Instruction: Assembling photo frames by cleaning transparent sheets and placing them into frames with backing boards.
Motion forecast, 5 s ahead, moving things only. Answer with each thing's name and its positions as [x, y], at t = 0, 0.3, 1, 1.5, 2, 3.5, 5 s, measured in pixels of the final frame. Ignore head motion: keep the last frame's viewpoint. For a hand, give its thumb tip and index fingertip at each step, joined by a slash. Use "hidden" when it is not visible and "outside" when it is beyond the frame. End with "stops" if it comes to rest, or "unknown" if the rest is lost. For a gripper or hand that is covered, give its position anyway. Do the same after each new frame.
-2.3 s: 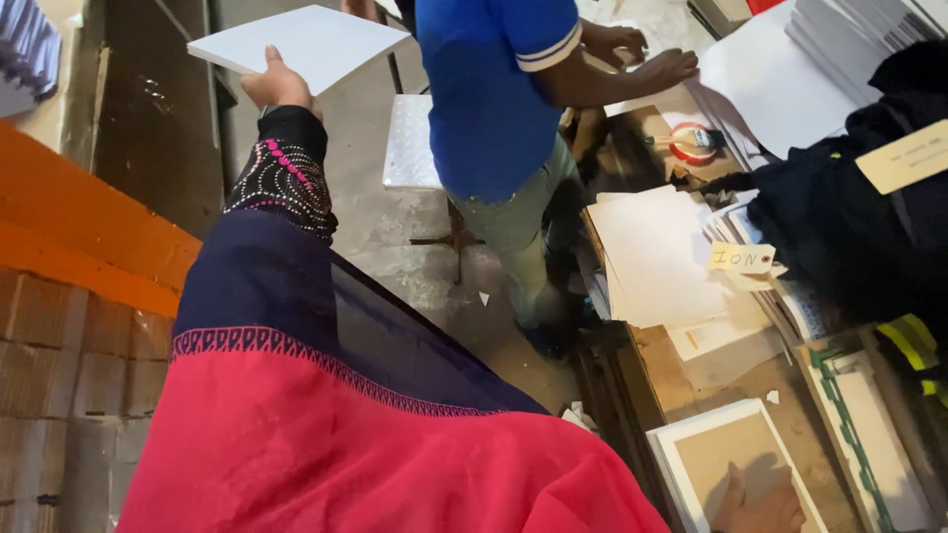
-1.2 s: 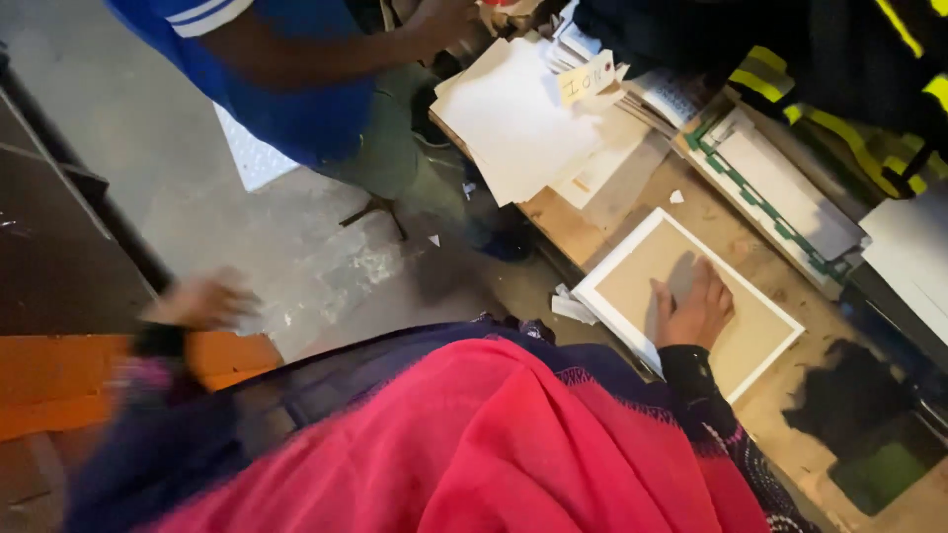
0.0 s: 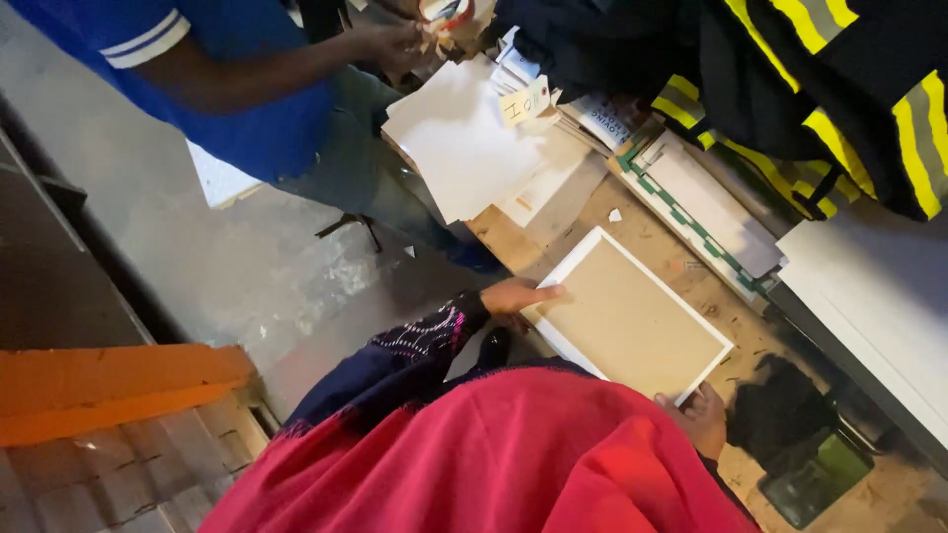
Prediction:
stack of white frames with brown backing: [630, 318] [643, 311] [676, 334] [674, 327] [640, 310] [637, 308] [629, 306]
left hand: [564, 288]/[558, 304] [602, 277]/[574, 259] [590, 297]/[581, 261] [596, 297]/[591, 254] [622, 279]/[593, 247] [575, 278]/[564, 253] [444, 298]/[436, 265]
right hand: [659, 396]/[685, 382] [686, 408]/[685, 386] [701, 391]/[754, 375] [688, 373]/[745, 353] [663, 331]/[721, 350] [671, 354]/[725, 348] [691, 383]/[720, 371]

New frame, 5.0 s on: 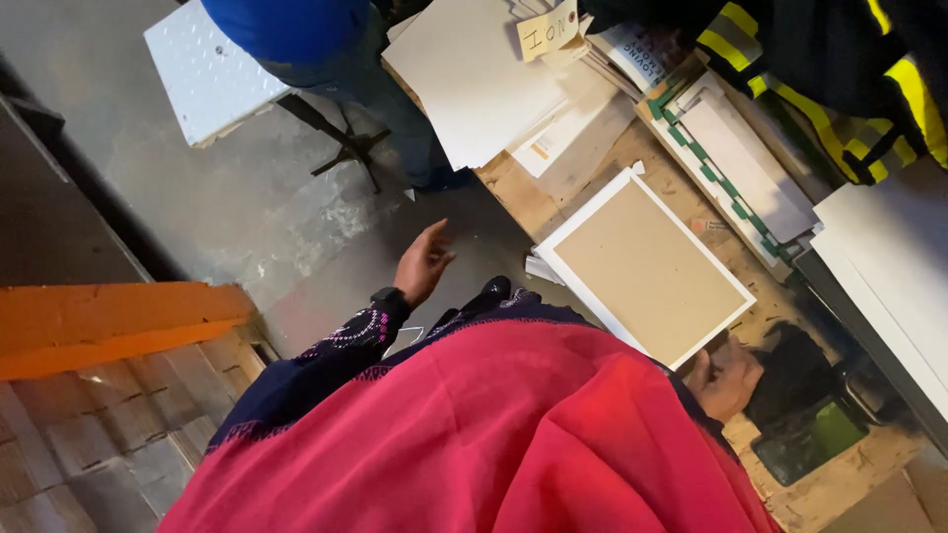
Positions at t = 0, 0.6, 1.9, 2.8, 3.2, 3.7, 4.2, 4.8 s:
left hand: [451, 256]/[443, 220] [381, 312]/[371, 293] [407, 312]/[400, 295] stops

